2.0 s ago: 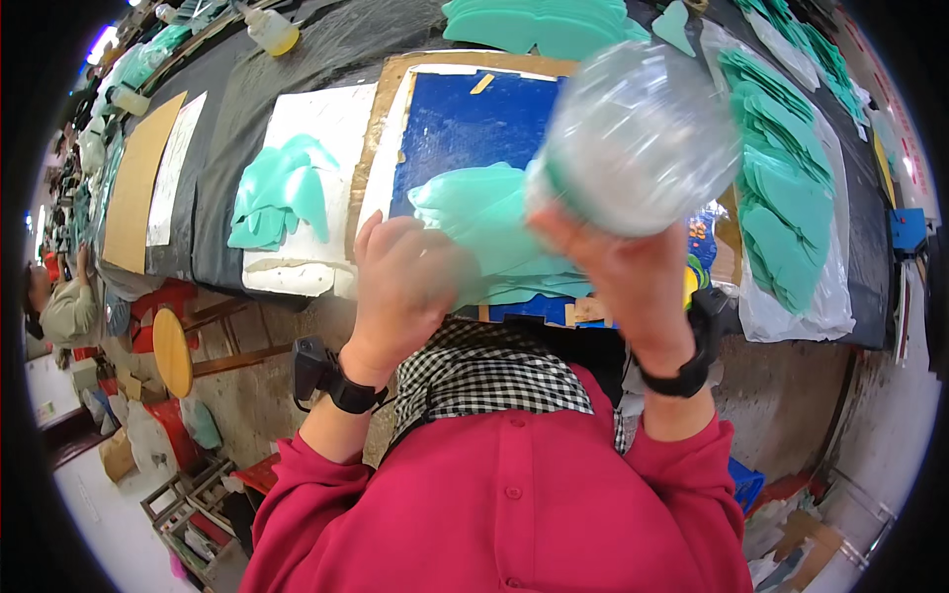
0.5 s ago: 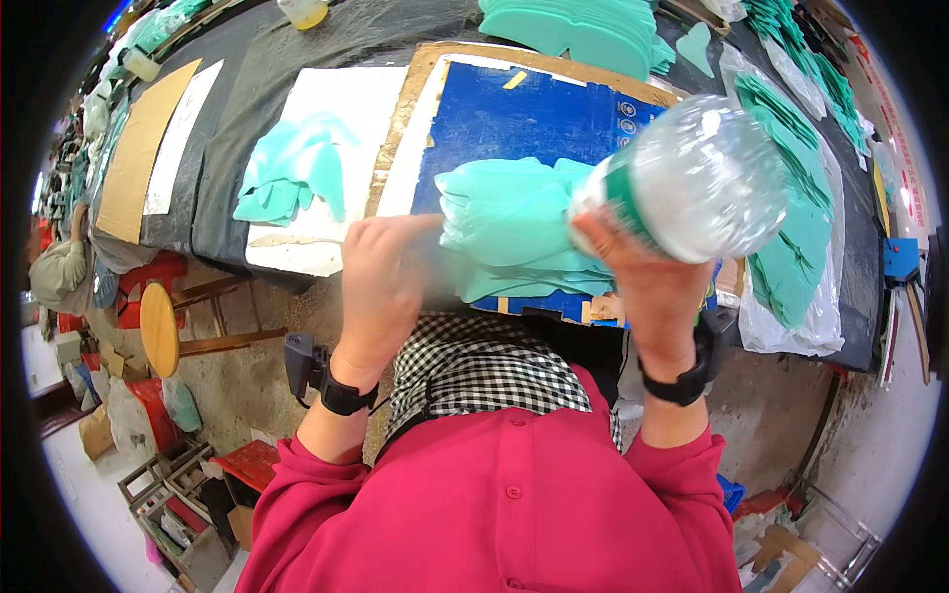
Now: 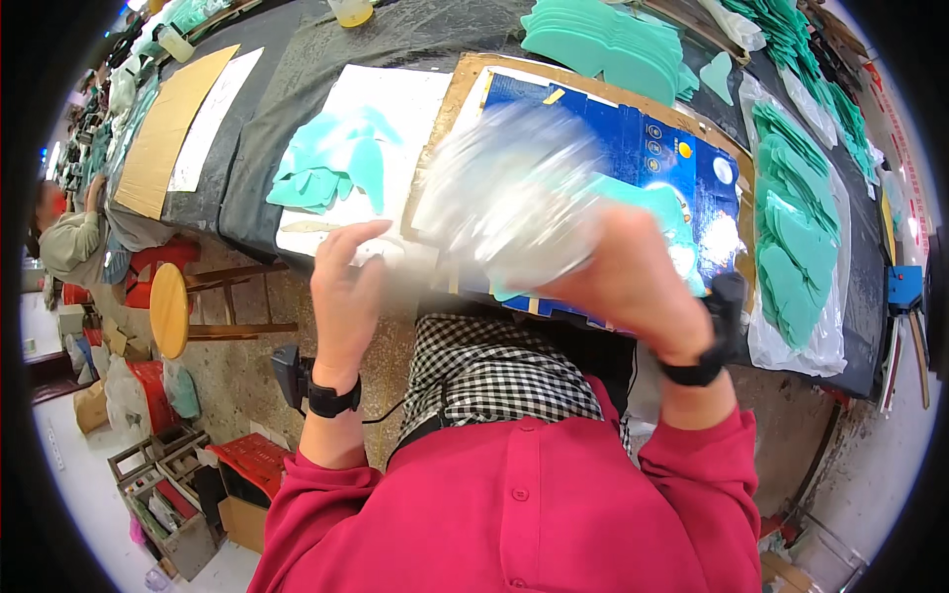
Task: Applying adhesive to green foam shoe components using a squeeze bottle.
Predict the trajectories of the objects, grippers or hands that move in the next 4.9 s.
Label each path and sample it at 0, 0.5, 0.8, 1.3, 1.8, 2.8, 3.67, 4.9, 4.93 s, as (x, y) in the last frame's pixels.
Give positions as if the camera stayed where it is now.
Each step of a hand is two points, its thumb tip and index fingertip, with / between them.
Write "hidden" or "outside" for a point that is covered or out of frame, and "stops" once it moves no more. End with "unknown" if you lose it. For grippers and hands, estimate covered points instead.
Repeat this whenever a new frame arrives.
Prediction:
clear plastic glue bottle with green label: (509, 197) (725, 144) (755, 156) (778, 287) (773, 314) (691, 181) (766, 242) (796, 267) (790, 258)
left hand: (369, 263)/(375, 228) (498, 256)/(537, 250) (577, 235)/(581, 197) (623, 226)/(612, 177) (586, 76)/(571, 14) (551, 273)/(556, 252) (513, 269)/(527, 241) (493, 241)/(496, 217) (492, 242)/(496, 219)
right hand: (515, 268)/(531, 204) (684, 176)/(689, 144) (713, 178)/(716, 149) (750, 292)/(770, 270) (768, 344)/(751, 288) (634, 243)/(659, 200) (717, 256)/(734, 238) (747, 263)/(760, 247) (725, 263)/(742, 242)

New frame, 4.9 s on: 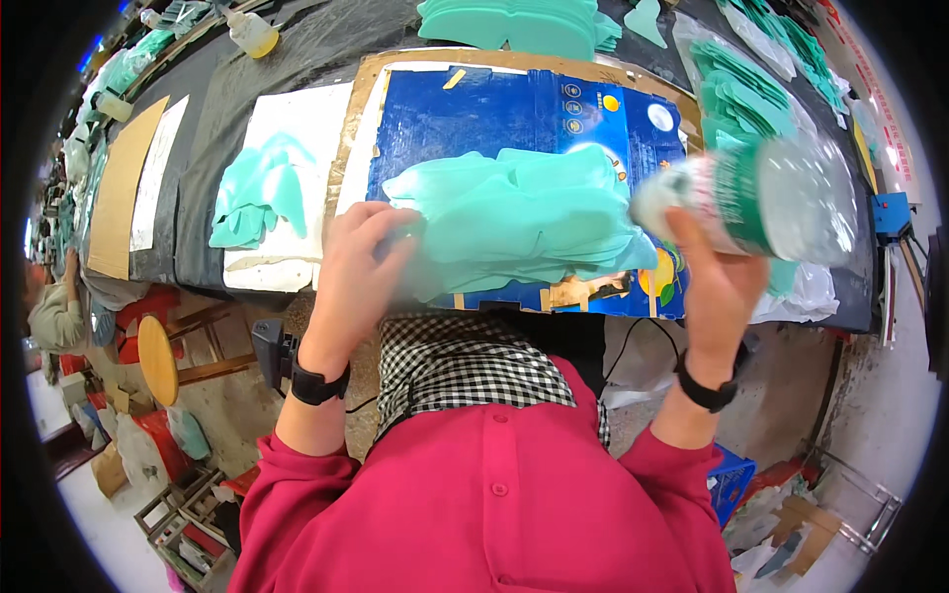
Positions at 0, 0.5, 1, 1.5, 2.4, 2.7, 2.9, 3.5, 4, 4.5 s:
clear plastic glue bottle with green label: (737, 200) (653, 118) (750, 247) (326, 237) (719, 186) (740, 254) (732, 248) (650, 166) (616, 40) (663, 89)
left hand: (406, 244)/(407, 220) (398, 243)/(405, 220) (404, 226)/(426, 205) (311, 217)/(318, 178) (434, 234)/(433, 185) (458, 244)/(462, 200) (453, 244)/(456, 213) (454, 281)/(481, 266) (446, 275)/(472, 252) (443, 276)/(468, 254)
right hand: (655, 219)/(675, 191) (582, 175)/(608, 141) (715, 241)/(728, 220) (401, 264)/(408, 194) (741, 193)/(713, 154) (758, 261)/(733, 228) (750, 256)/(730, 223) (557, 230)/(588, 177) (555, 102)/(582, 69) (612, 126)/(626, 103)

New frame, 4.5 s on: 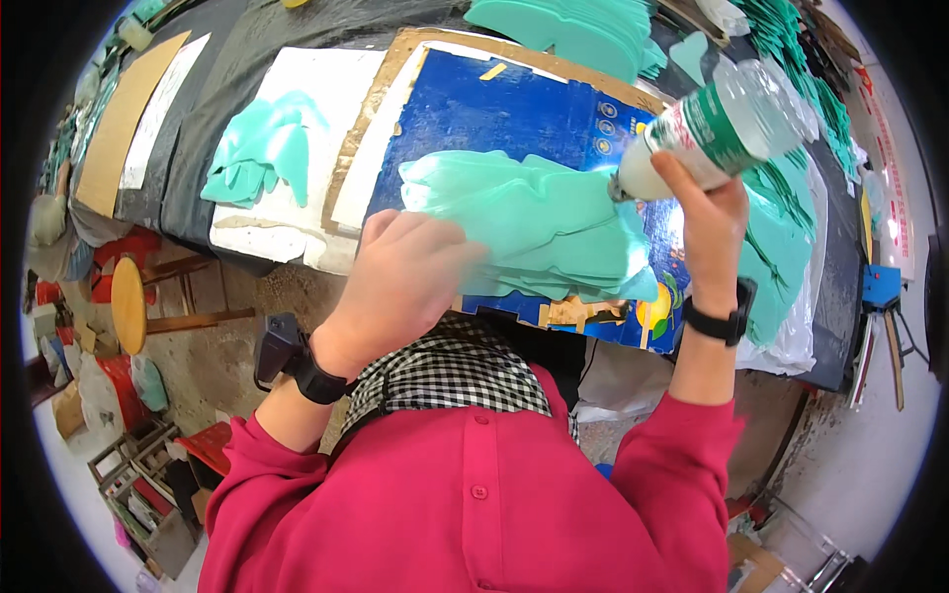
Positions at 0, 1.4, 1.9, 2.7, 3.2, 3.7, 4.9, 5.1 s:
clear plastic glue bottle with green label: (707, 133) (608, 136) (686, 102) (387, 311) (749, 156) (759, 284) (603, 103) (591, 87)
left hand: (446, 272)/(478, 255) (406, 267)/(447, 252) (381, 260)/(415, 247) (274, 203)/(286, 177) (427, 2)/outside (538, 31)/outside (465, 271)/(471, 246) (458, 276)/(464, 252)
right hand: (650, 158)/(666, 138) (563, 208)/(584, 163) (642, 131)/(657, 111) (449, 302)/(446, 224) (706, 164)/(717, 150) (753, 285)/(763, 271) (544, 172)/(581, 128) (542, 154)/(585, 125)

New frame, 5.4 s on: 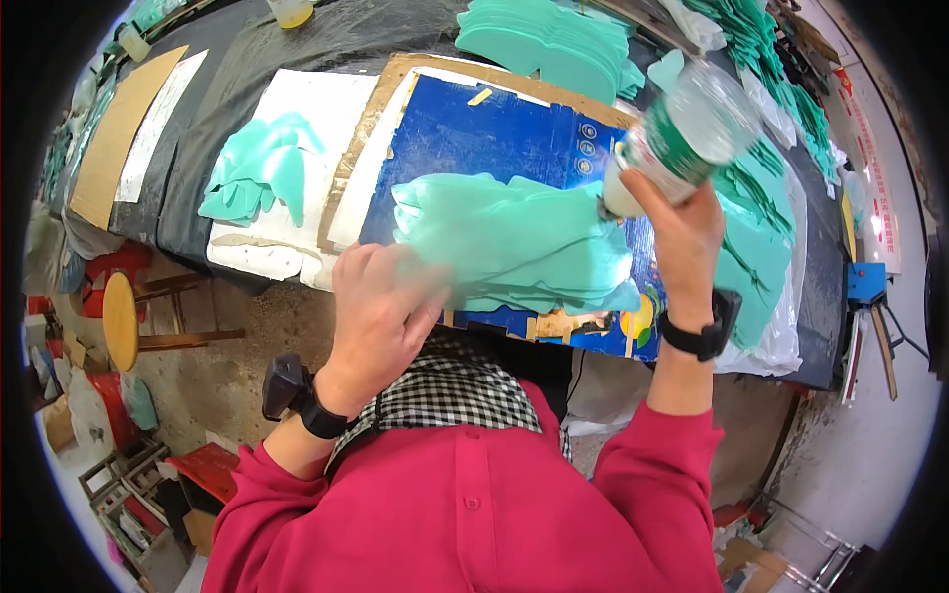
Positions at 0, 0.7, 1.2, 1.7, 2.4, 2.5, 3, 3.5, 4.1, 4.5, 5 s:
clear plastic glue bottle with green label: (678, 142) (626, 186) (574, 187) (567, 142) (563, 205) (538, 205) (576, 191) (676, 145) (743, 279) (714, 252) (692, 153)
single green foam shoe piece: hidden hidden hidden hidden hidden hidden hidden (491, 234) (524, 201) (502, 250) hidden
left hand: (436, 294)/(444, 271) (398, 288)/(388, 268) (397, 290)/(392, 269) (397, 278)/(394, 262) (345, 278)/(360, 244) (323, 282)/(334, 248) (307, 289)/(323, 264) (377, 269)/(377, 263) (413, 208)/(412, 200) (409, 249)/(422, 237) (415, 279)/(440, 262)
right hand: (623, 175)/(645, 151) (548, 226)/(573, 199) (491, 244)/(518, 205) (515, 195)/(547, 157) (487, 253)/(503, 205) (464, 263)/(465, 219) (487, 265)/(526, 193) (609, 184)/(638, 151) (724, 277)/(735, 253) (625, 278)/(663, 227) (635, 186)/(665, 162)

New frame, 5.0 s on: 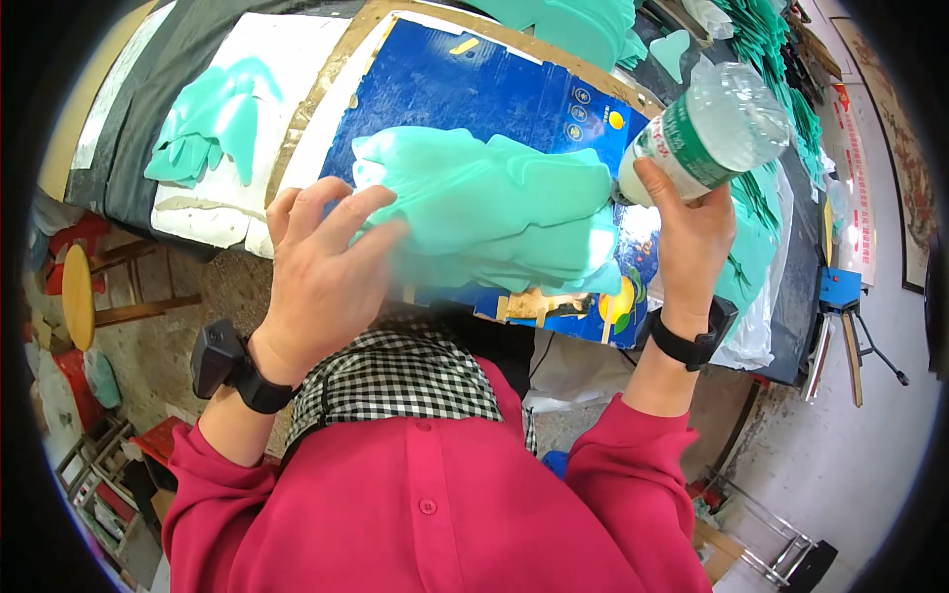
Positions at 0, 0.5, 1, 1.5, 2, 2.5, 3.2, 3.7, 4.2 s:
clear plastic glue bottle with green label: (700, 136) (501, 94) (653, 84) (453, 107) (516, 181) (600, 63) (573, 350) (531, 331) (539, 326)
stack of green foam shoe pieces: (489, 211) (489, 211) (489, 211) (489, 211) (489, 211) (489, 211) (486, 192) (477, 189) (471, 194)
left hand: (370, 250)/(398, 232) (392, 270)/(420, 236) (402, 260)/(428, 222) (266, 261)/(258, 225) (310, 253)/(316, 231) (272, 233)/(294, 214) (499, 130)/(465, 109) (521, 174)/(471, 134) (526, 185)/(484, 135)
right hand: (632, 163)/(666, 142) (507, 176)/(532, 123) (587, 116)/(612, 97) (406, 222)/(414, 154) (425, 274)/(422, 192) (522, 123)/(558, 88) (616, 365)/(574, 318) (563, 347)/(506, 297) (580, 346)/(513, 289)

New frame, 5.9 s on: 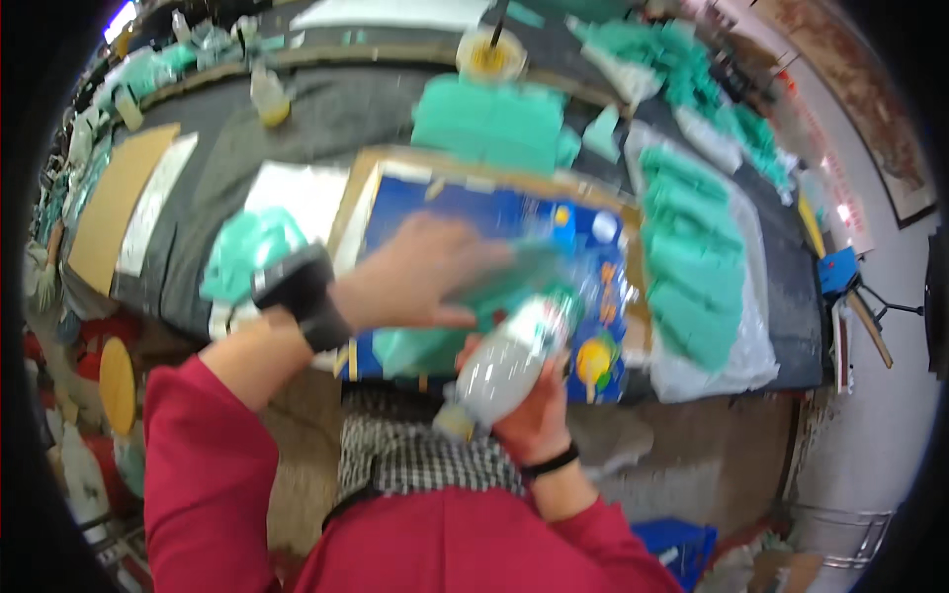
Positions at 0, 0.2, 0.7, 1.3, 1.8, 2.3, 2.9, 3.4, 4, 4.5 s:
clear plastic glue bottle with green label: (516, 356) (511, 339) (505, 363) (502, 324) (703, 361) (817, 276) (789, 273) (803, 348) (782, 376) (788, 346)
stack of green foam shoe pieces: (489, 289) (492, 264) (476, 269) (486, 228) (611, 108) (740, 301) (732, 301) outside (479, 280) hidden
left hand: (464, 318)/(501, 254) (460, 303)/(512, 223) (448, 277)/(452, 244) (423, 254)/(427, 232) (550, 135)/(548, 121) (687, 310)/(675, 292) (684, 324)/(667, 297) (325, 34)/outside (385, 403)/(361, 331) unknown
right hand: (552, 359)/(490, 326) (554, 345)/(484, 299) (544, 366)/(481, 328) (532, 332)/(480, 289) (725, 375)/(709, 327) (803, 268)/(826, 249) (790, 268)/(809, 252) (791, 346)/(799, 337) (774, 375)/(783, 367) (791, 349)/(794, 337)

